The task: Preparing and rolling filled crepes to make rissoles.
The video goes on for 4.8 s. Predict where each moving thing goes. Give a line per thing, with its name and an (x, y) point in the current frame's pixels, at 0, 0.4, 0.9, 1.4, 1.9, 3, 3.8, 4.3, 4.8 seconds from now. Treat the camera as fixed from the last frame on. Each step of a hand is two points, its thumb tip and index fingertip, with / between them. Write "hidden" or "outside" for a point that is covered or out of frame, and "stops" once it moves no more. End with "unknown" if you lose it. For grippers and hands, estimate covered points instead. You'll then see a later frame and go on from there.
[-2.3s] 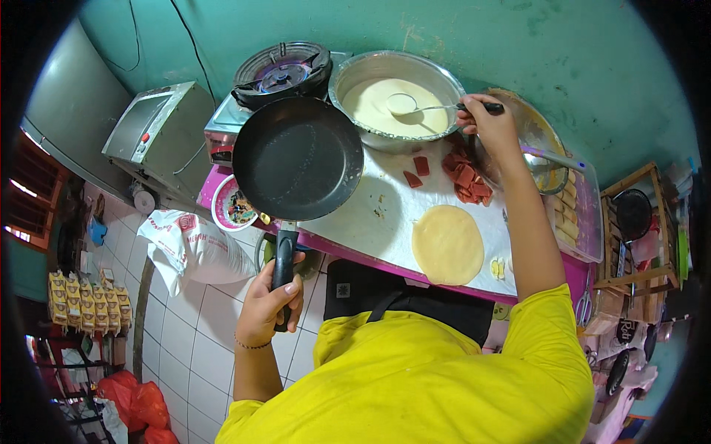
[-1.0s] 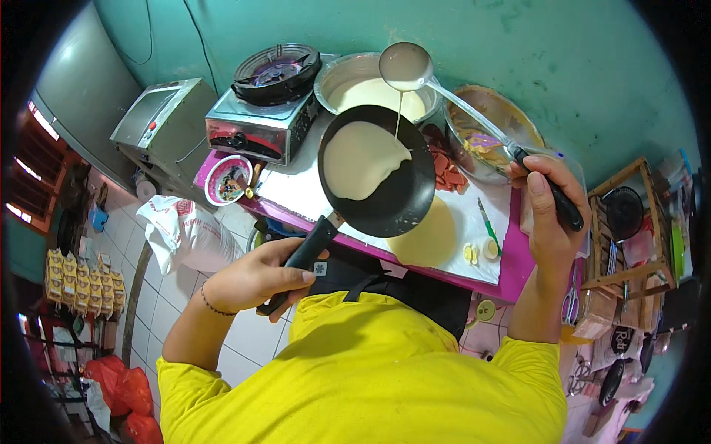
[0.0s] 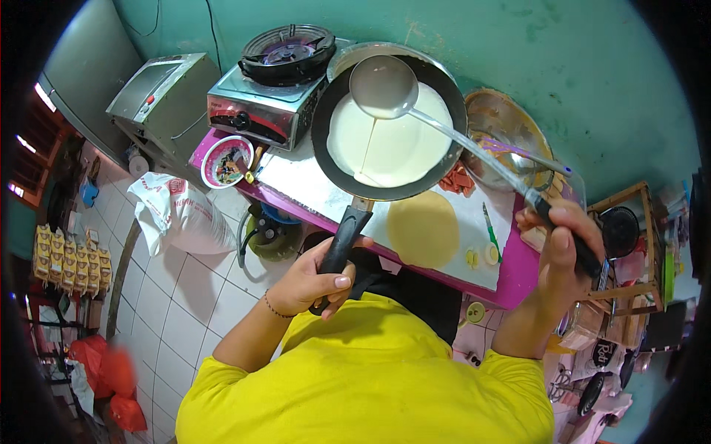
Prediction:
black frying pan: (388, 130) (220, 136) (261, 61) (287, 45) stops
metal ladle with black handle: (472, 148) (479, 119) (412, 113) stops
round yellow crepe: hidden hidden (261, 63) (288, 43) stops
boiled egg wedge: (475, 260) (475, 260) (475, 260) (475, 260) (475, 260) (475, 260) (480, 263) (414, 257) (414, 253)
red smoked meat slice: (395, 162) (395, 162) (395, 162) (395, 162) (395, 162) (395, 162) (389, 164) (385, 169) (370, 209)
left hand: (350, 278)/(368, 240) (274, 198)/(279, 183) (274, 109)/(282, 107) (285, 65)/(311, 68) (408, 202)/(417, 187) (384, 163)/(390, 155) (374, 162)/(377, 158) (376, 175)/(381, 164) (369, 213)/(368, 208)
right hand: (559, 233)/(554, 206) (499, 123)/(491, 117) (441, 174)/(437, 163) (450, 228)/(451, 224) (446, 236)/(447, 232) (482, 273)/(483, 268) (483, 273)/(485, 267) (425, 265)/(424, 260) (441, 259)/(443, 256)

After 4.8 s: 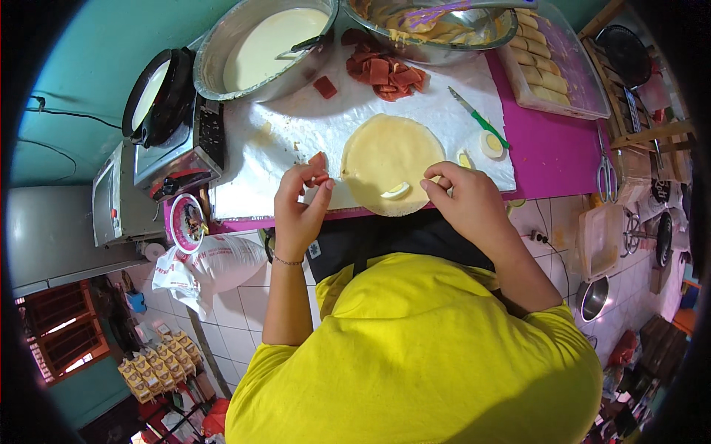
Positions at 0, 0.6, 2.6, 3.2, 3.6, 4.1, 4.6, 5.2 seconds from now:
red smoked meat slice: (319, 180) (341, 177) (347, 178) stops
long metal spoon: hidden (437, 43) (439, 24) (443, 5) (455, 6) (441, 1) (469, 29) (472, 3)
left hand: (326, 180)/(321, 176) (337, 186)/(334, 177) (342, 192)/(339, 184) stops
right hand: (431, 184)/(434, 176) (464, 47)/(463, 32) (445, 26)/(435, 23) (458, 11)/(449, 3) (473, 9)/(468, 4) outside (479, 27)/(472, 26) outside/(480, 0)

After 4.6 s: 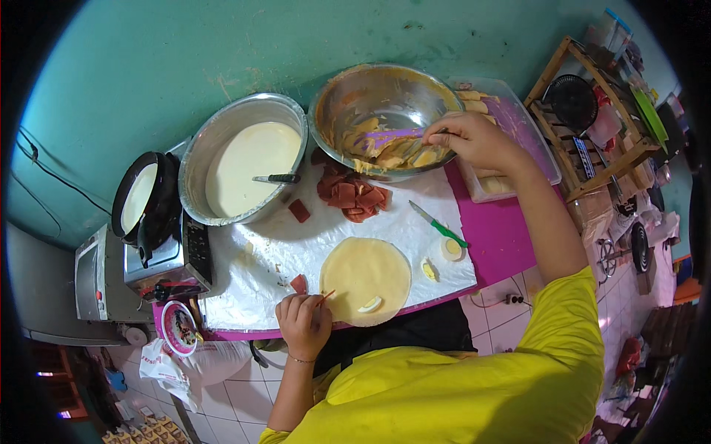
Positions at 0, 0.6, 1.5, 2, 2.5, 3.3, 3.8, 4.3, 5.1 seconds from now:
red smoked meat slice: (327, 296) (326, 296) (300, 286) (339, 277) (363, 282) (365, 284) (362, 287) stops
long metal spoon: (420, 142) (423, 109) (407, 146) (406, 257) (399, 261) (399, 260) (397, 261) (407, 229) (421, 120)
left hand: (323, 305)/(319, 299) (319, 306)/(317, 300) (298, 295)/(295, 284) (334, 287)/(334, 279) (358, 291)/(362, 285) (360, 297)/(366, 287) (366, 305)/(361, 289) (368, 309)/(359, 291) (340, 327)/(330, 305)
right hand: (429, 140)/(423, 138) (430, 104)/(429, 103) (463, 125)/(451, 131) (432, 230)/(423, 237) (419, 242)/(413, 245) (415, 242)/(409, 245) (414, 245)/(408, 246) (447, 227)/(435, 223) (411, 261)/(409, 244)

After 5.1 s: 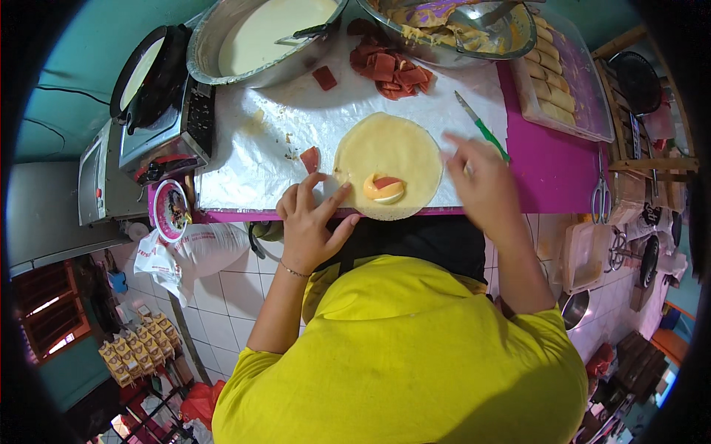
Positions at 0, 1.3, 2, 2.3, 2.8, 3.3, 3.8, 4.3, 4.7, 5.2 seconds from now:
round yellow crepe: (388, 166) (382, 156) (383, 166) (384, 165) (384, 160) (381, 148) (374, 142) (377, 135) (379, 125) (382, 146)
left hand: (350, 217)/(343, 190) (376, 196)/(379, 167) (367, 223)/(374, 208) (376, 221)/(377, 211) (375, 186)/(371, 177) (380, 196)/(376, 171) (376, 174)/(374, 145) (383, 159)/(378, 132) (381, 133)/(370, 104) (382, 165)/(379, 138)
right hand: (450, 156)/(450, 137) (390, 179)/(394, 176) (421, 198)/(412, 189) (413, 220)/(402, 208) (400, 183)/(407, 178) (395, 194)/(381, 159) (399, 164)/(395, 139) (407, 157)/(399, 120) (409, 131)/(403, 110) (399, 157)/(385, 111)

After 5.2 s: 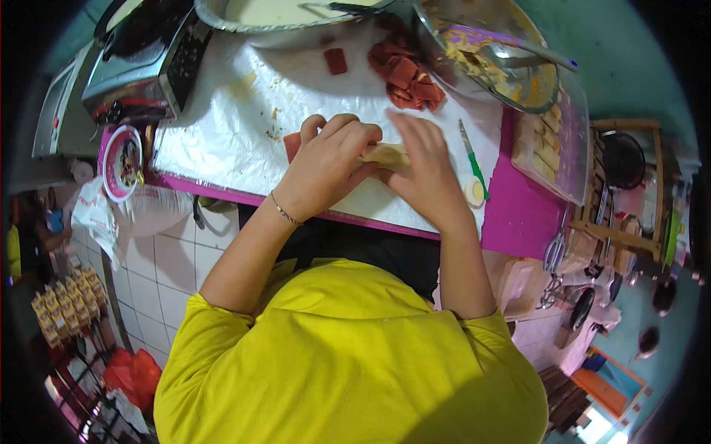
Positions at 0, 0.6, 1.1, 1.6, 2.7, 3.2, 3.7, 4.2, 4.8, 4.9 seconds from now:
black frying pan: (129, 13) (129, 13) (129, 13) (129, 13) outside outside (370, 45) (393, 99) (342, 96) (335, 104)
round yellow crepe: (386, 157) (540, 170) (559, 181) (553, 179) hidden hidden hidden hidden hidden hidden
round yellow crepe: (124, 12) (124, 12) (124, 12) (124, 12) (124, 12) outside (372, 57) (407, 120) (377, 149) (371, 174)
left hand: (367, 171)/(376, 144) (335, 182)/(341, 152) (333, 179)/(338, 149) (335, 178)/(339, 149) (128, 17)/outside (139, 55)/(159, 51) (323, 229)/(326, 211) (344, 245)/(340, 228) (295, 233)/(285, 208) (282, 231)/(269, 207)
right hand: (387, 167)/(391, 118) (535, 183)/(546, 163) (561, 188)/(559, 172) (556, 185)/(557, 171) (557, 256)/(555, 239) (533, 255)/(527, 243) (471, 203)/(481, 160) (403, 125)/(418, 122) (413, 203)/(409, 193) (417, 209)/(413, 202)

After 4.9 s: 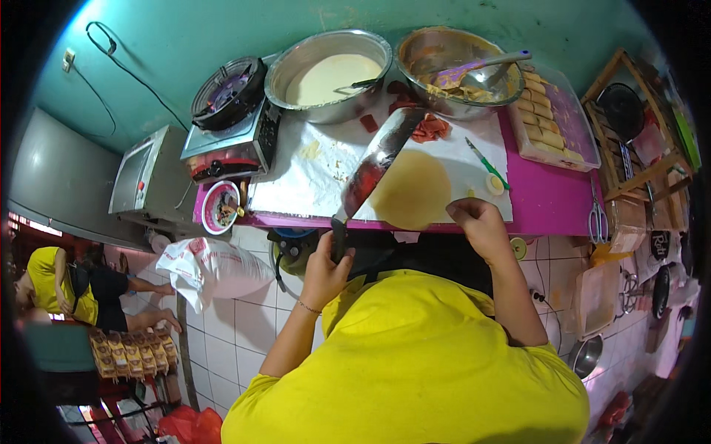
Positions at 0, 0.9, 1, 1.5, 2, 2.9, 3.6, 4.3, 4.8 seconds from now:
black frying pan: (380, 162) (243, 164) (249, 163) (272, 164) (257, 149) (312, 144) (323, 138) (190, 159) (216, 88)
metal ladle with black handle: (358, 84) (342, 71) (339, 73) (354, 72) (317, 81) (378, 97) (324, 147) (372, 83) (337, 97)
left hand: (353, 251)/(341, 235) (282, 255)/(283, 256) (287, 252)/(288, 254) (300, 250)/(306, 249) (300, 226)/(319, 220) (337, 271)/(331, 258) (361, 266)/(357, 250) (230, 184)/(237, 188) (227, 94)/(235, 96)
right hand: (450, 208)/(449, 208) (341, 60)/(347, 61) (338, 66)/(342, 67) (376, 51)/(377, 58) (393, 66)/(386, 62) (487, 121)/(476, 109) (442, 151)/(430, 138) (406, 80)/(400, 82) (423, 164)/(418, 158)

